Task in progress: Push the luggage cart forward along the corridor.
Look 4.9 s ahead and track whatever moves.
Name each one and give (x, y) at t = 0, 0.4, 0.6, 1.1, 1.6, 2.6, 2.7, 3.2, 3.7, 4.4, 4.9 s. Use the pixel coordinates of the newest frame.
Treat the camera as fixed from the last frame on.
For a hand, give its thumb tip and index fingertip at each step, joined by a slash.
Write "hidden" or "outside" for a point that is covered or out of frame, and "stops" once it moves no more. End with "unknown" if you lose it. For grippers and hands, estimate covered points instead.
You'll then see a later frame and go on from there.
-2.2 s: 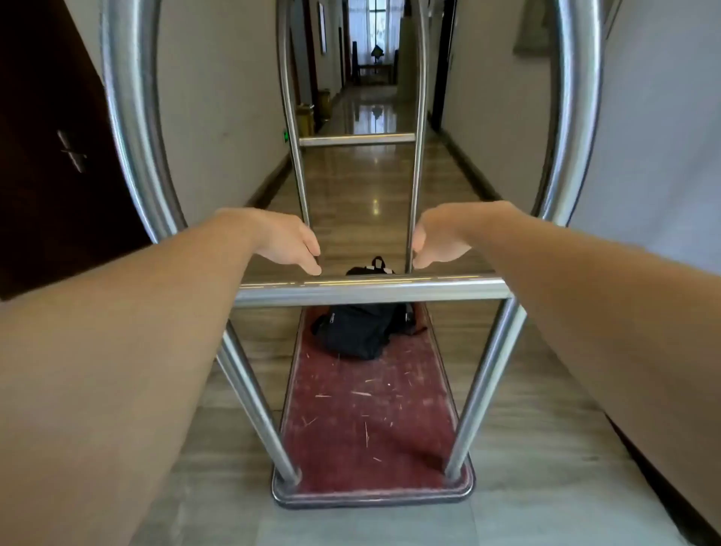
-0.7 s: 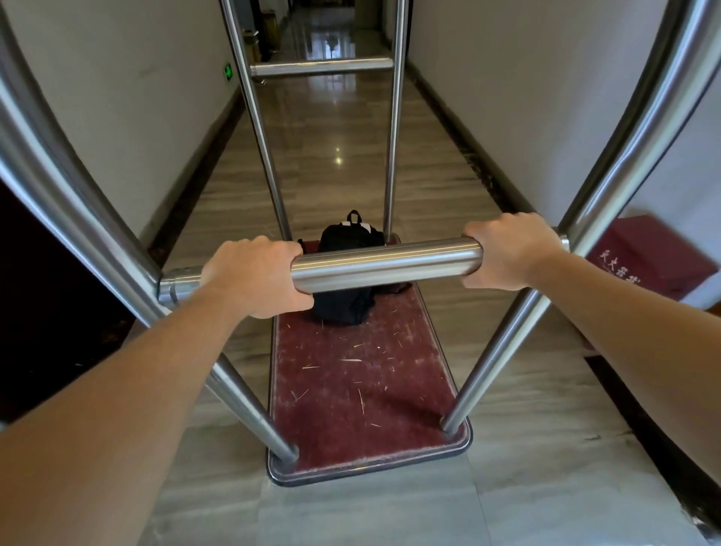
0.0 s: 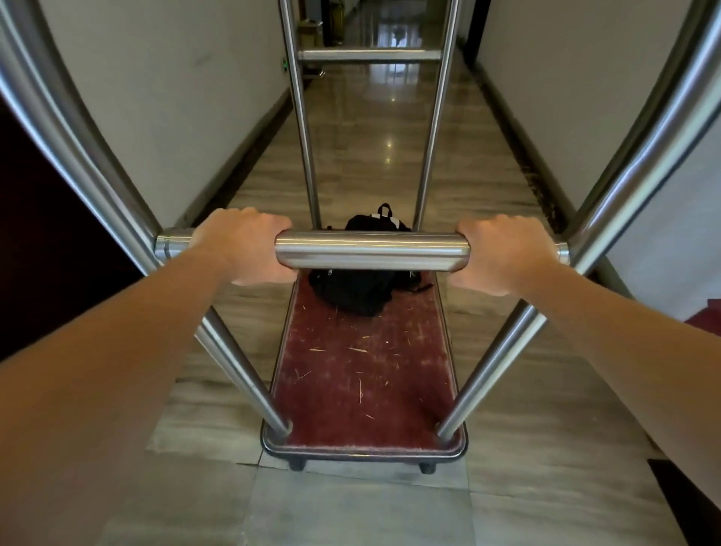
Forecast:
steel luggage cart with red carpeted deck: (365, 324) (350, 235) (343, 198) (353, 147) (372, 100) (359, 59) (359, 57) (360, 38) (345, 30) (346, 18) (357, 12)
left hand: (300, 273)/(285, 249) (318, 197)/(308, 179) (322, 168)/(316, 153) (330, 124)/(328, 110) (347, 86)/(344, 76) (348, 46)/(346, 42) (348, 43)/(347, 39) (345, 30)/(343, 24) (337, 21)/(335, 17) (336, 10)/(335, 7) (347, 4)/(346, 2)
right hand: (449, 275)/(463, 252) (431, 199)/(443, 183) (424, 171)/(432, 157) (420, 128)/(425, 114) (416, 81)/(421, 78) (397, 46)/(400, 42) (396, 43)/(400, 39) (384, 26)/(388, 24) (373, 23)/(376, 18) (365, 10)/(368, 7) (374, 5)/(376, 2)

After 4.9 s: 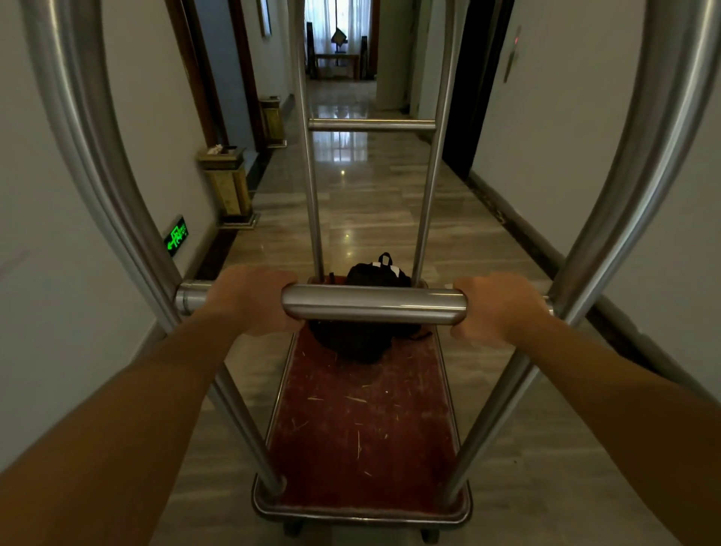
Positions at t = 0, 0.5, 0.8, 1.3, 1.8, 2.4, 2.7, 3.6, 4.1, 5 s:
steel luggage cart with red carpeted deck: (363, 373) (337, 247) (338, 217) (365, 174) (371, 152) (368, 133) (373, 123) (376, 109) (364, 100) (354, 91)
left hand: (305, 316)/(295, 293) (319, 215)/(313, 204) (322, 187)/(318, 175) (337, 151)/(332, 145) (354, 133)/(348, 129) (362, 118)/(356, 112) (363, 110)/(359, 106) (369, 97)/(365, 94) (359, 92)/(356, 89) (348, 83)/(347, 82)
right hand: (448, 325)/(453, 301) (411, 222)/(419, 210) (400, 191)/(407, 181) (396, 156)/(402, 149) (402, 136)/(407, 129) (402, 117)/(405, 112) (401, 110)/(405, 107) (400, 98)/(403, 94) (387, 91)/(390, 89) (369, 82)/(373, 82)

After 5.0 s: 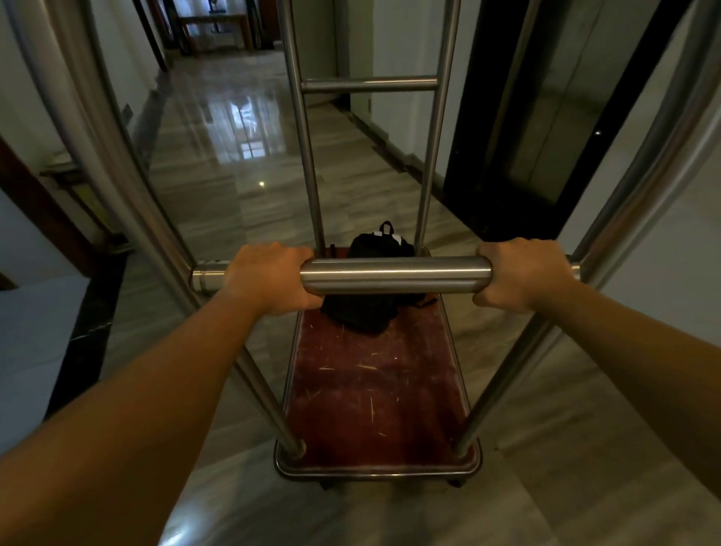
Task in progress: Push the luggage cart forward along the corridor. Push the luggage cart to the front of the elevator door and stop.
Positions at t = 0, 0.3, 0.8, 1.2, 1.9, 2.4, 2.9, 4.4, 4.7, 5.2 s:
steel luggage cart with red carpeted deck: (373, 342) (312, 275) (254, 212) (233, 175) (199, 139) (197, 121) (209, 102) (233, 79) (248, 79) (280, 81)
left hand: (322, 293)/(309, 270) (283, 233)/(276, 216) (235, 180)/(233, 166) (217, 147)/(217, 135) (196, 114)/(200, 105) (200, 99)/(207, 92) (214, 87)/(221, 81) (241, 66)/(248, 62) (256, 66)/(262, 61) (288, 64)/(293, 61)
right hand: (461, 289)/(473, 268) (395, 236)/(410, 222) (317, 190)/(330, 177) (283, 161)/(292, 149) (239, 134)/(243, 122) (217, 111)/(234, 107) (220, 96)/(232, 95) (237, 74)/(243, 72) (253, 75)/(259, 71) (288, 76)/(297, 73)

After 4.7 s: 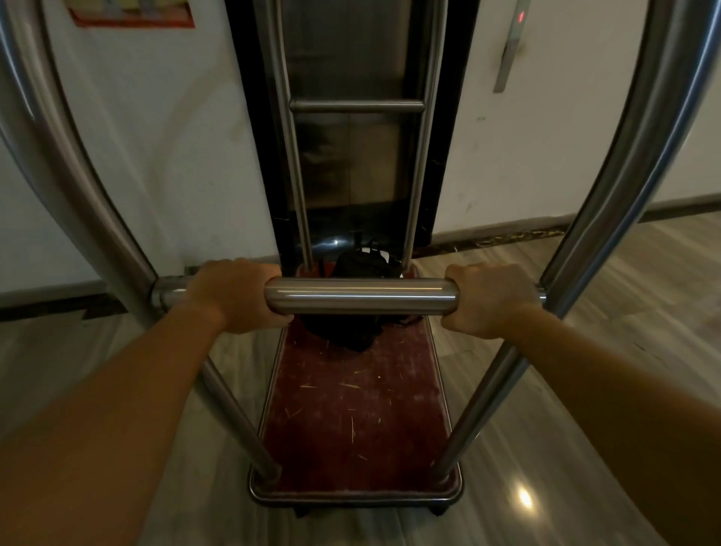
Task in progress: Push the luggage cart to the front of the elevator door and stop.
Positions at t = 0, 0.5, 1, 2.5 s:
steel luggage cart with red carpeted deck: (355, 360) (373, 283) (388, 232) (430, 179)
left hand: (292, 318)/(278, 294) (309, 247)/(295, 233) (343, 206)/(333, 193) (412, 161)/(401, 152)
right hand: (437, 315)/(448, 290) (424, 251)/(431, 232) (437, 205)/(439, 191) (476, 154)/(476, 145)

